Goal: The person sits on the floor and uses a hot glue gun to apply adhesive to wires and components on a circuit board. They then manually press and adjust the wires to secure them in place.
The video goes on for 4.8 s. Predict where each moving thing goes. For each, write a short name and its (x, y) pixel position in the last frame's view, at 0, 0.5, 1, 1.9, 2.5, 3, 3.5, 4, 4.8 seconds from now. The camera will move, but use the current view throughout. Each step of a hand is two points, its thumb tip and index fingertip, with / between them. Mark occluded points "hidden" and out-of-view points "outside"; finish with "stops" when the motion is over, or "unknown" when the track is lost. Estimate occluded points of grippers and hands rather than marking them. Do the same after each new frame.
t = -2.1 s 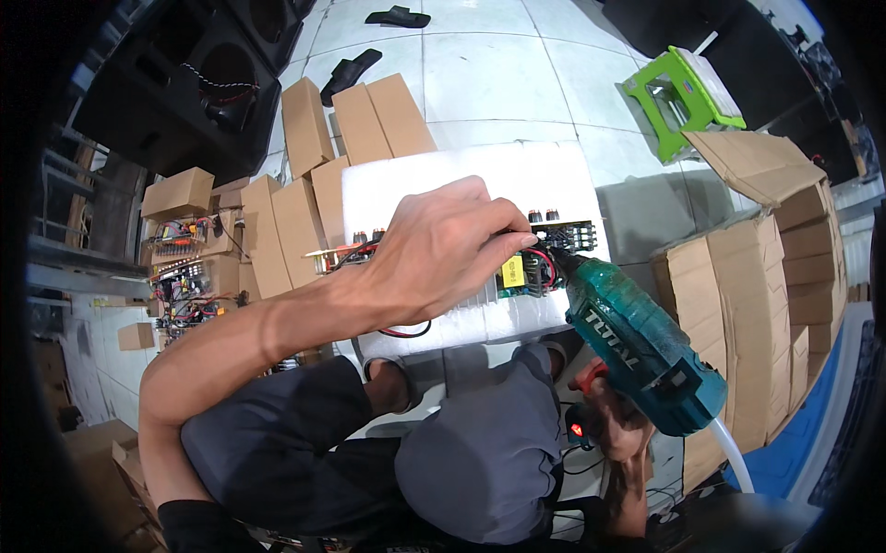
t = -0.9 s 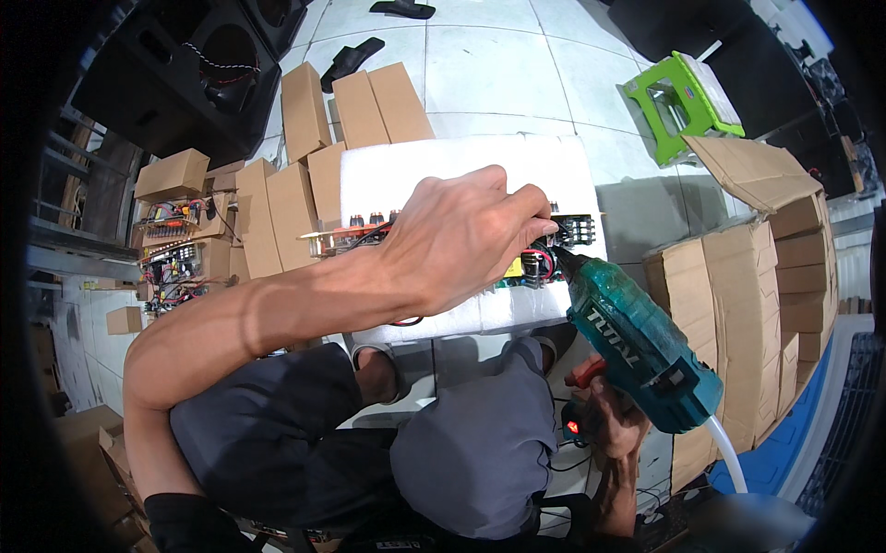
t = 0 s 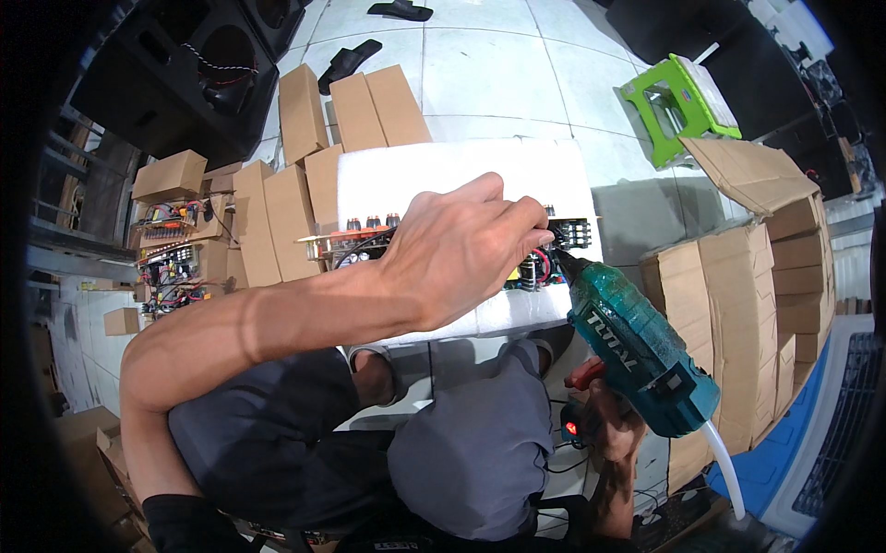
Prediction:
left hand: (534, 244)/(528, 226) (540, 250)/(523, 238) (516, 257)/(514, 244) (528, 253)/(510, 243) (526, 253)/(519, 242) (534, 254)/(516, 242) (534, 249)/(517, 237) stops

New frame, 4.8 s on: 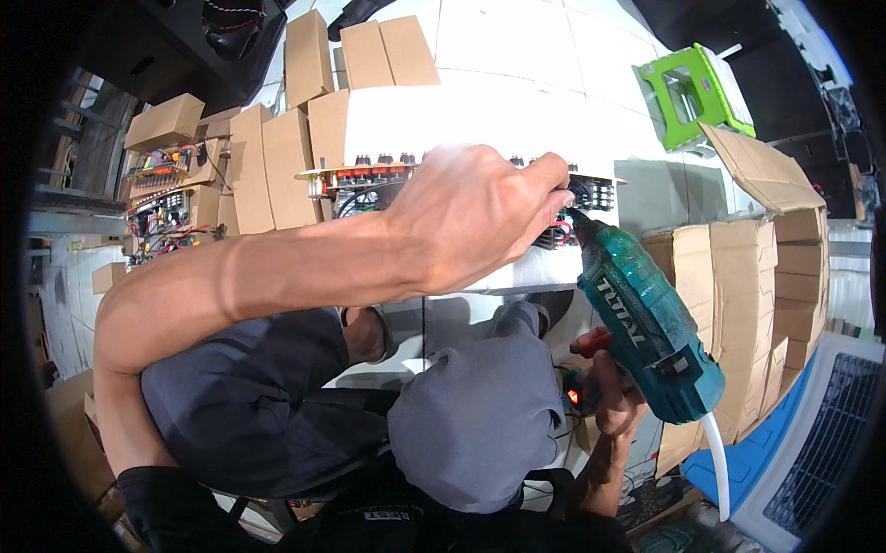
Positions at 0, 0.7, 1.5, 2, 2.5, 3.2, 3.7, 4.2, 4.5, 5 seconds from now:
teal hot glue gun: (645, 322) (647, 322) (649, 309) (655, 305) (662, 318) (661, 308) (649, 308) (669, 321) (682, 342) (769, 284)
black cable with white connector: hidden hidden hidden hidden hidden (544, 195) (545, 198) (548, 198) (557, 204) (596, 237)
left hand: (558, 204)/(541, 190) (559, 205)/(541, 191) (556, 206)/(540, 192) (556, 205)/(540, 190) (554, 201)/(540, 189) (550, 203)/(537, 193) (549, 210)/(537, 196) (546, 209)/(537, 196) (554, 219)/(544, 200) (568, 279)/(563, 267)
right hand: (597, 356)/(594, 335) (599, 356)/(595, 336) (602, 346)/(601, 320) (607, 344)/(607, 320) (612, 366)/(614, 329) (615, 353)/(621, 307) (597, 351)/(618, 309) (614, 366)/(627, 320) (628, 388)/(637, 334) (735, 360)/(729, 296)

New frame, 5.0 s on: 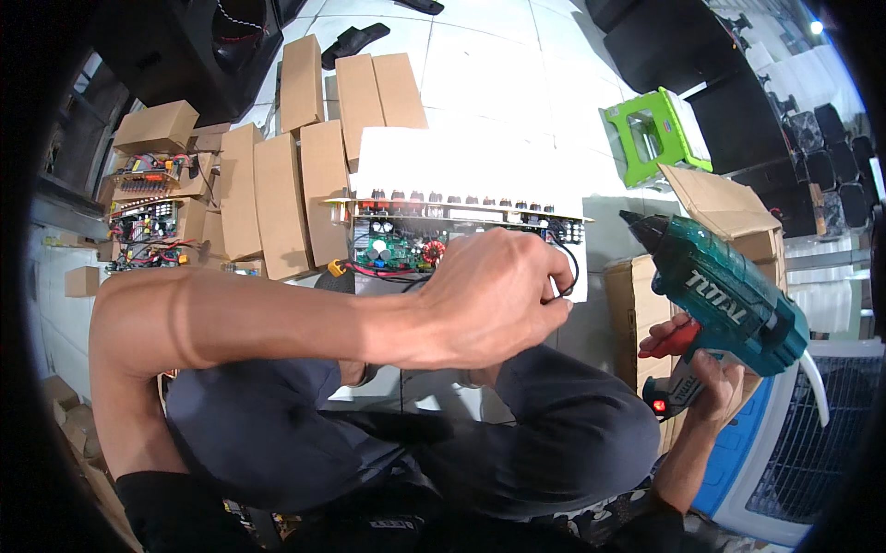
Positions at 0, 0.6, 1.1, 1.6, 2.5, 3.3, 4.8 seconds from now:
teal hot glue gun: (717, 294) (695, 298) (705, 294) (725, 280) (720, 275) stops
black cable with white connector: (573, 265) (592, 276) (604, 278) stops
red and black wire pair: hidden (573, 286) (585, 288) (592, 287) stops
left hand: (552, 299)/(546, 291) (551, 360)/(585, 306) (576, 364)/(600, 298) (591, 364)/(613, 304) (595, 362)/(612, 299) (595, 361)/(615, 292) (590, 359)/(604, 292)
right hand: (693, 356)/(684, 308) (674, 352)/(665, 317) (685, 349)/(685, 314) (708, 334)/(708, 307) (703, 334)/(704, 306) (702, 325)/(703, 305) (704, 322)/(704, 306)

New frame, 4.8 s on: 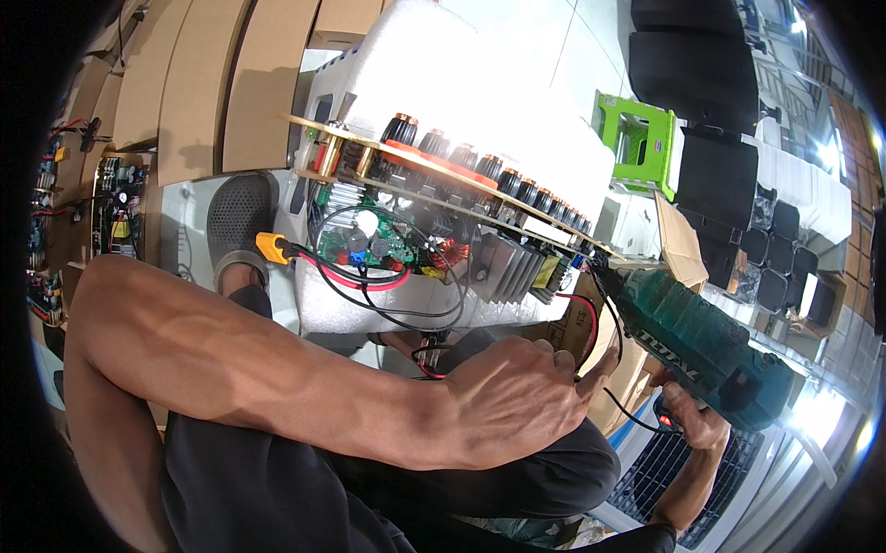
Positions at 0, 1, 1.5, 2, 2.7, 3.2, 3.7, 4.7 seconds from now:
teal hot glue gun: (699, 348) (696, 349) (696, 345) (696, 348) (700, 356) (704, 352) (704, 356) (708, 377)
left hand: (567, 400)/(604, 337) (571, 401)/(607, 332) (569, 400)/(605, 334) (571, 398)/(613, 342) (570, 405)/(608, 337) (565, 405)/(605, 341) (573, 402)/(614, 347) (537, 368)/(596, 306)
right hand: (666, 385)/(666, 366) (662, 386)/(665, 366) (661, 385)/(664, 361) (662, 391)/(666, 364) (666, 394)/(676, 365) (671, 397)/(685, 362) (671, 403)/(676, 364) (674, 422)/(677, 376)

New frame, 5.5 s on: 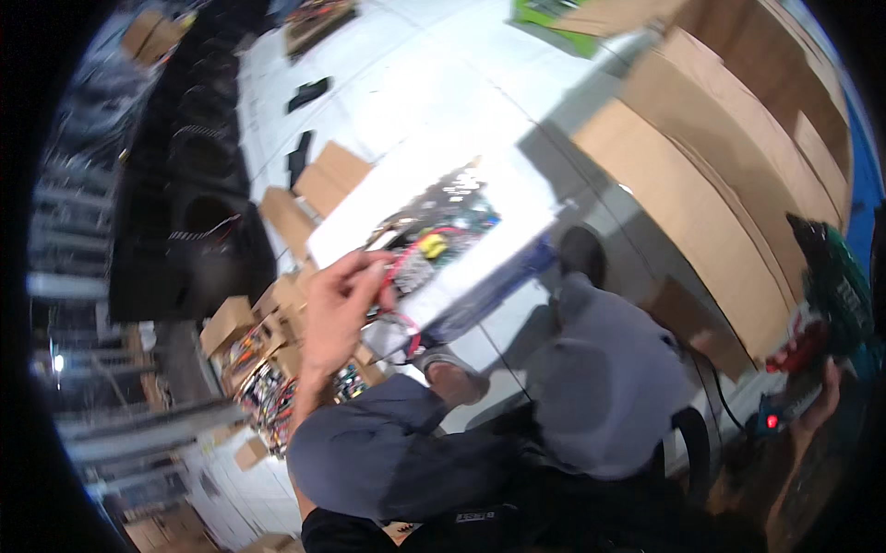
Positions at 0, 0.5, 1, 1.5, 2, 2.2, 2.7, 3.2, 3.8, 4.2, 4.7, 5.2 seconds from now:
teal hot glue gun: (828, 297) (810, 396) (718, 361) (725, 338) hidden hidden hidden hidden hidden hidden hidden hidden
black cable with white connector: (370, 215) (336, 219) (344, 221) (357, 238) (373, 257) (375, 268) (383, 280) (322, 375) (246, 355) (303, 339) (325, 362) (335, 231)
red and black wire pair: (396, 265) (366, 239) (368, 247) (386, 249) (407, 252) (407, 262) (408, 270) (389, 282) stops
left hand: (368, 268)/(381, 261) (335, 266)/(342, 260) (349, 268)/(354, 264) (383, 273)/(387, 260) (394, 280)/(399, 256) (397, 290)/(397, 262) (390, 296)/(384, 259) (321, 332)/(316, 311) (209, 267)/(212, 242) (278, 234)/(287, 201) (295, 245)/(315, 234) (320, 249)/(330, 223)
right hand: (830, 357)/(814, 314) (802, 405)/(794, 391) (720, 340)/(703, 339) (726, 344)/(712, 356) (729, 362)/(734, 349) (734, 357)/(745, 359) (768, 370)/(780, 357) (742, 331)/(744, 310) (625, 365)/(634, 323) (630, 368)/(633, 325) (646, 361)/(644, 321) (653, 348)/(651, 312)

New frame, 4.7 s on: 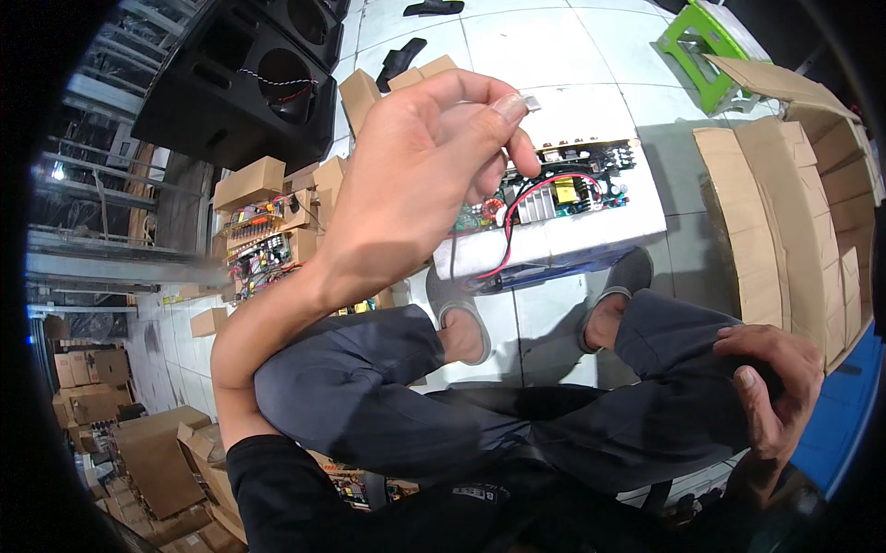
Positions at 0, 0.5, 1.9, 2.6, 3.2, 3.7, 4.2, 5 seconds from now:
black cable with white connector: (453, 249) (557, 123) (489, 246) (499, 247) (493, 255) (496, 253) (532, 255) (524, 267)
left hand: (522, 106)/(525, 113) (543, 128)/(541, 113) (538, 135)/(532, 143) (520, 113)/(511, 138) (528, 134)/(522, 140) (556, 158)/(561, 167) (589, 201)/(589, 209) (603, 213)/(604, 206)
right hand: (733, 379)/(736, 349) (742, 371)/(741, 345) (726, 376)/(735, 356) (719, 395)/(734, 360) (728, 384)/(736, 357) (731, 354)/(735, 341) (630, 183)/(631, 189) (630, 190)/(626, 209)

